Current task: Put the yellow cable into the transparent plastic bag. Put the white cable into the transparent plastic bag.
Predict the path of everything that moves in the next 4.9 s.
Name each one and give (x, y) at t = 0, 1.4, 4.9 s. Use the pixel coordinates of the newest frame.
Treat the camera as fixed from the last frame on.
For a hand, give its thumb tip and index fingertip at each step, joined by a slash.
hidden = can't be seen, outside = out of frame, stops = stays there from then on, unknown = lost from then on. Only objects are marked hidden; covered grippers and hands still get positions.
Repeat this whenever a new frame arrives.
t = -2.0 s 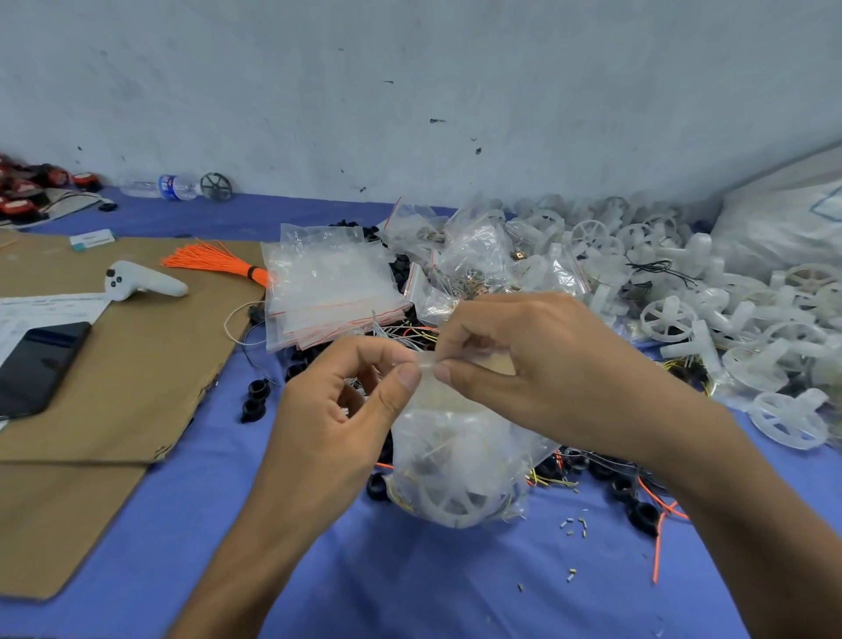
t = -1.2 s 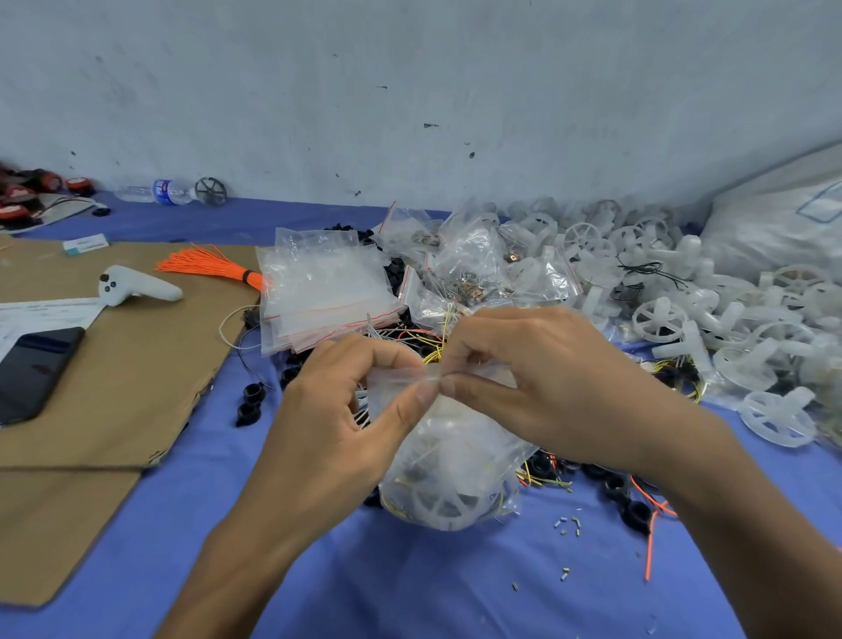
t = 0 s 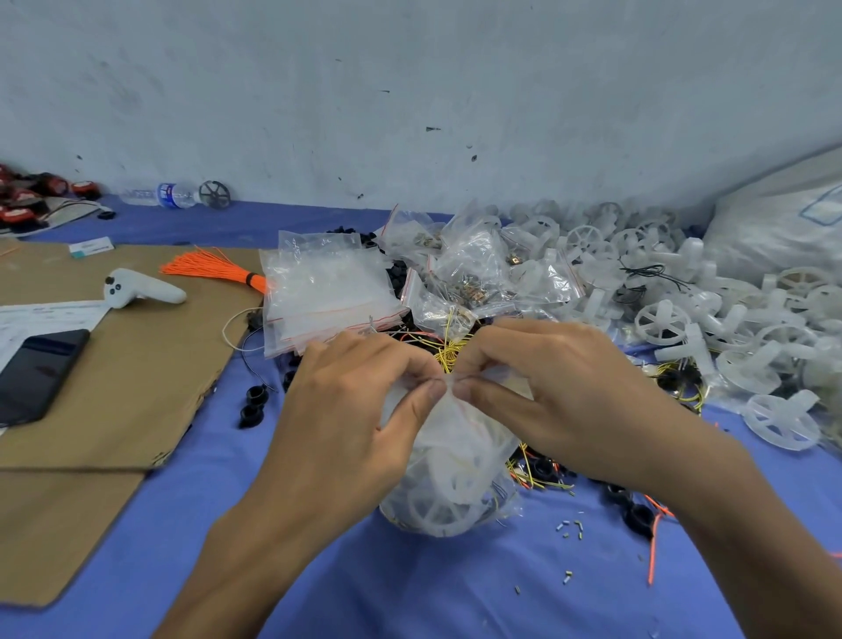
left hand: (445, 383)/(441, 386) (475, 382)/(469, 382) (359, 351)/(373, 349)
right hand: (453, 384)/(457, 384) (491, 383)/(493, 386) (687, 434)/(678, 448)

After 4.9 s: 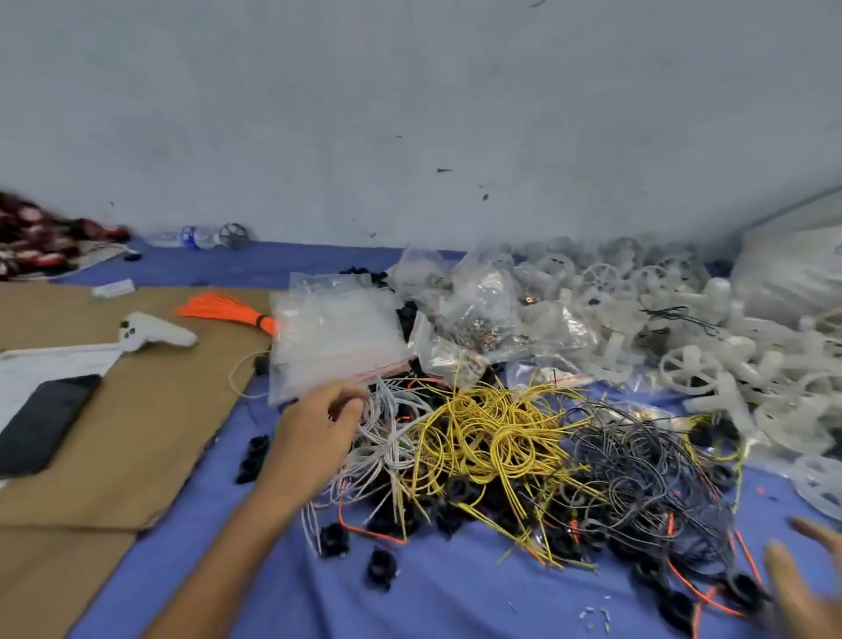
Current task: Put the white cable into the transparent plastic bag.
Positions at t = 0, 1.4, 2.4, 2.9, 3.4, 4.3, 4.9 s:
clear zip bag with red seal: (337, 343) (338, 338) (477, 525) (396, 450) (402, 448) (383, 442) (376, 472)
coiled yellow cable: hidden hidden hidden hidden (524, 467) (455, 455) (425, 481)
left hand: (360, 404)/(374, 402) (362, 360)/(363, 367) outside/(580, 619) (334, 452)/(366, 412) (396, 446)/(397, 410) (506, 487)/(514, 438) (492, 529)/(518, 477)
right hand: (725, 510)/(715, 520) (487, 580)/(478, 570) (496, 506)/(505, 466) (440, 564)/(400, 534) (521, 469)/(525, 475) (469, 548)/(465, 545) (439, 537)/(406, 549)

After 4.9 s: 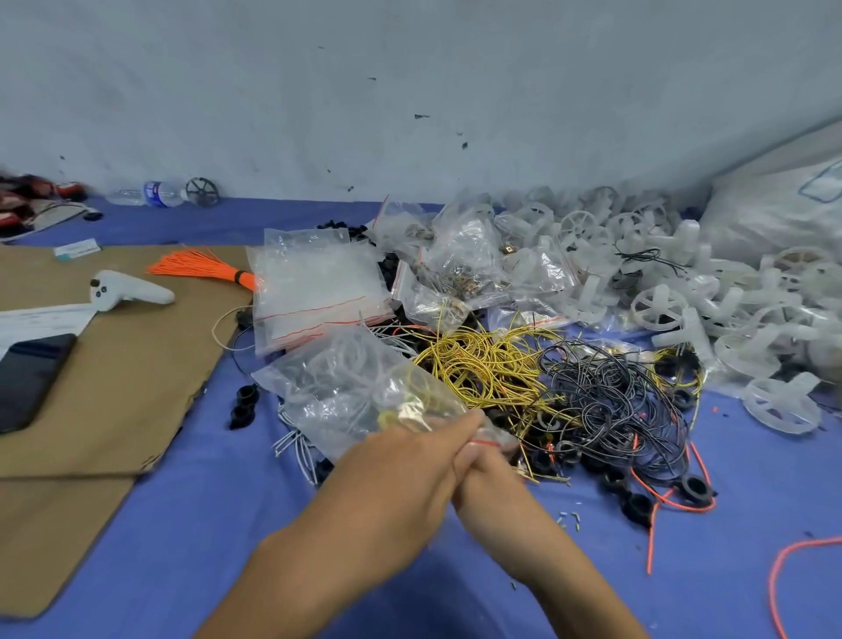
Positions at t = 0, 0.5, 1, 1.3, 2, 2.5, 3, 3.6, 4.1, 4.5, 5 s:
clear zip bag with red seal: (368, 395) (476, 443) (295, 362) (301, 365) (369, 386) (382, 410) (396, 413) (424, 422) stops
coiled yellow cable: (414, 408) hidden hidden hidden (350, 386) (345, 414) (340, 409) (359, 399) (360, 400) (350, 410) (351, 408)
coiled white cable: hidden hidden (385, 378) (398, 354) (468, 433) (389, 417) (370, 418) (388, 406) (389, 406) hidden hidden
loosely coiled black cable: hidden hidden hidden hidden hidden hidden hidden (607, 409) (676, 366) (589, 393) (685, 276)
left hand: (477, 441)/(501, 396) (442, 407)/(470, 362) (222, 330)/(251, 297) (227, 322)/(255, 288) (427, 371)/(437, 328) (445, 468)/(466, 387) (444, 448)/(469, 379) (438, 409)/(452, 359) (442, 401)/(459, 359) (455, 397)/(463, 356) (440, 397)/(448, 352)
right hand: (429, 456)/(398, 467) (373, 618)/(331, 591) (409, 351)/(382, 354) (403, 344)/(393, 339) (489, 411)/(466, 397) (418, 397)/(382, 390) (391, 404)/(388, 393) (605, 418)/(604, 414) (704, 350)/(696, 334) (608, 390)/(580, 360) (709, 274)/(690, 208)

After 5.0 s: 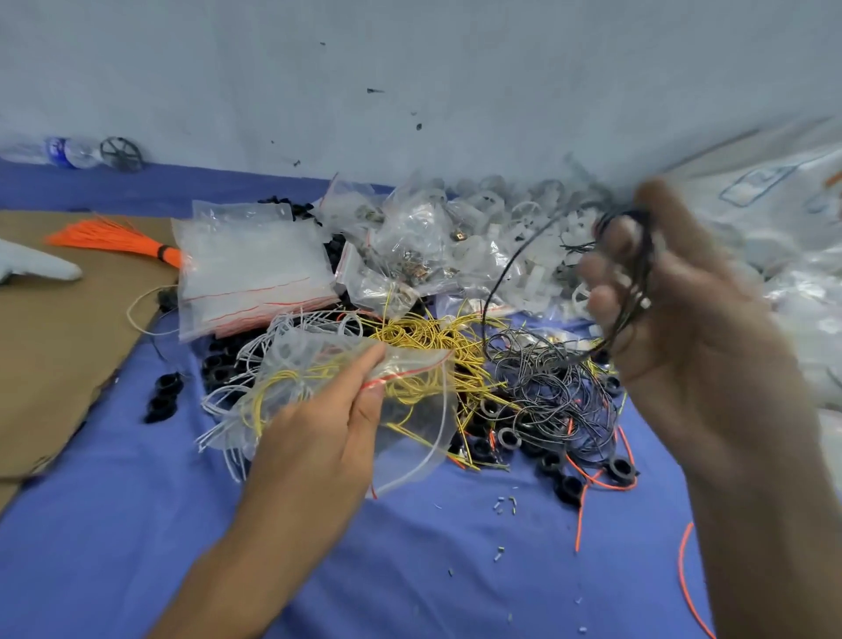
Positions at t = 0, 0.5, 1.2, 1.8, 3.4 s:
clear zip bag with red seal: (355, 411) (355, 413) (365, 425) (364, 417) (308, 414)
coiled yellow cable: (279, 398) (281, 393) (294, 405) (294, 401) (241, 426)
loosely coiled black cable: (621, 264) (512, 369) (143, 372) stops
left hand: (378, 385)/(389, 338) (379, 395)/(389, 333) (394, 432)/(404, 357) (387, 422)/(404, 361) (358, 409)/(369, 346)
right hand: (643, 264)/(628, 197) (554, 365)/(526, 296) (472, 297)/(456, 299) (582, 321)/(577, 329) (360, 432)/(327, 430)

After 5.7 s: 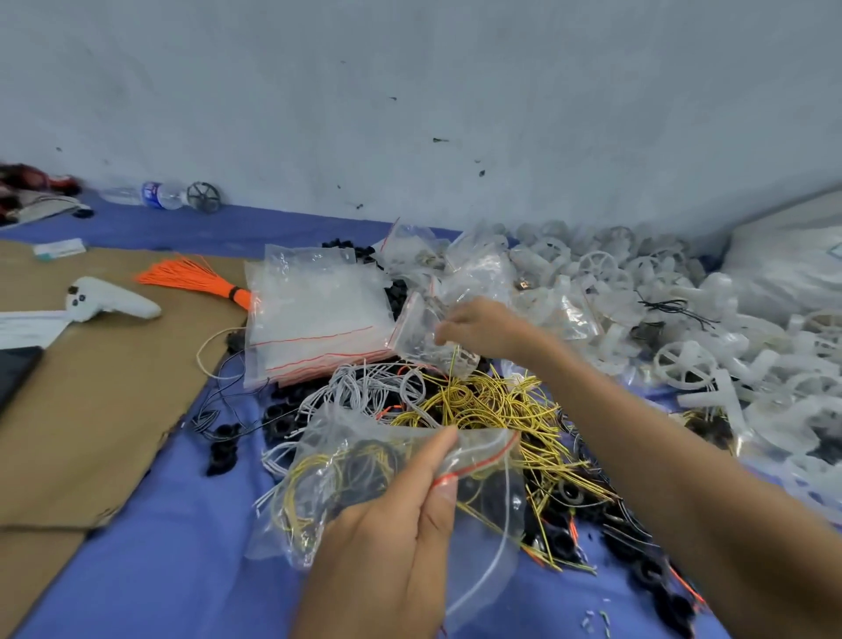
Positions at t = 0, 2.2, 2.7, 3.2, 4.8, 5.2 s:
clear zip bag with red seal: (395, 501) hidden hidden (488, 574) (346, 601) (386, 477)
coiled yellow cable: (313, 494) hidden hidden hidden (268, 604) hidden
white plastic spoked wheel: (684, 364) (683, 363) (671, 366) outside hidden (397, 546)
white plastic tube fitting: hidden hidden hidden (673, 556) hidden (350, 538)
right hand: (437, 327)/(442, 344) (695, 386)/(707, 348) (672, 361)/(678, 346) (743, 548)/(648, 515) outside/(516, 610) (478, 380)/(444, 382)

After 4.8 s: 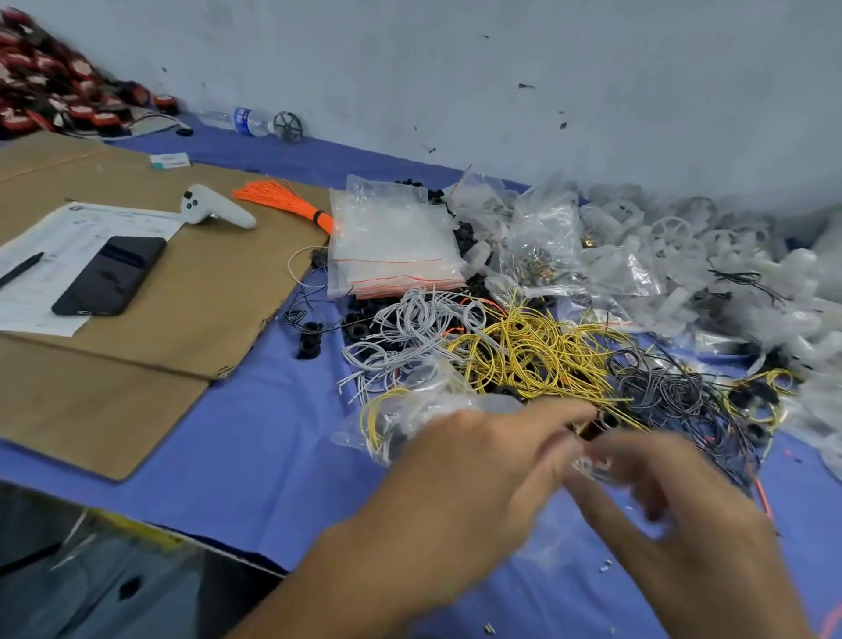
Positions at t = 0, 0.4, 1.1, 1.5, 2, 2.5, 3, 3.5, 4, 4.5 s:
clear zip bag with red seal: (441, 428) (494, 331) (511, 379) (526, 355) (523, 339) (526, 370) (528, 385) (553, 395) (556, 391) (543, 411)
coiled black cable: hidden hidden (546, 447) (549, 415) (543, 388) (545, 437) (545, 455) (581, 469) (586, 467) (576, 470)
white plastic spoked wheel: hidden (497, 380) (513, 419) (524, 396) (515, 373) (522, 417) (523, 432) (549, 429) (552, 430) (544, 429)
white plastic tube fitting: hidden (462, 369) (479, 397) (487, 370) (481, 351) (480, 388) (483, 403) hidden hidden hidden
clear packet of metal hardware: (542, 244) (542, 244) (542, 244) (542, 244) (542, 245) (610, 190) (533, 420) (563, 424) (566, 424) (556, 427)
left hand: (581, 433)/(607, 388) (460, 204)/(449, 170) (467, 316)/(484, 324) (484, 300)/(499, 305) (480, 296)/(501, 297) (492, 302)/(513, 307) (477, 314)/(501, 322) (474, 316)/(490, 311) (475, 313)/(458, 275) (469, 318)/(454, 288)
right hand: (561, 490)/(574, 457) (577, 270)/(546, 270) (537, 324)/(517, 299) (578, 255)/(562, 258) (573, 256)/(559, 258) (627, 217)/(627, 144) (600, 352)/(594, 353) (637, 333)/(634, 350) (556, 336)/(535, 267) (482, 311)/(487, 312)

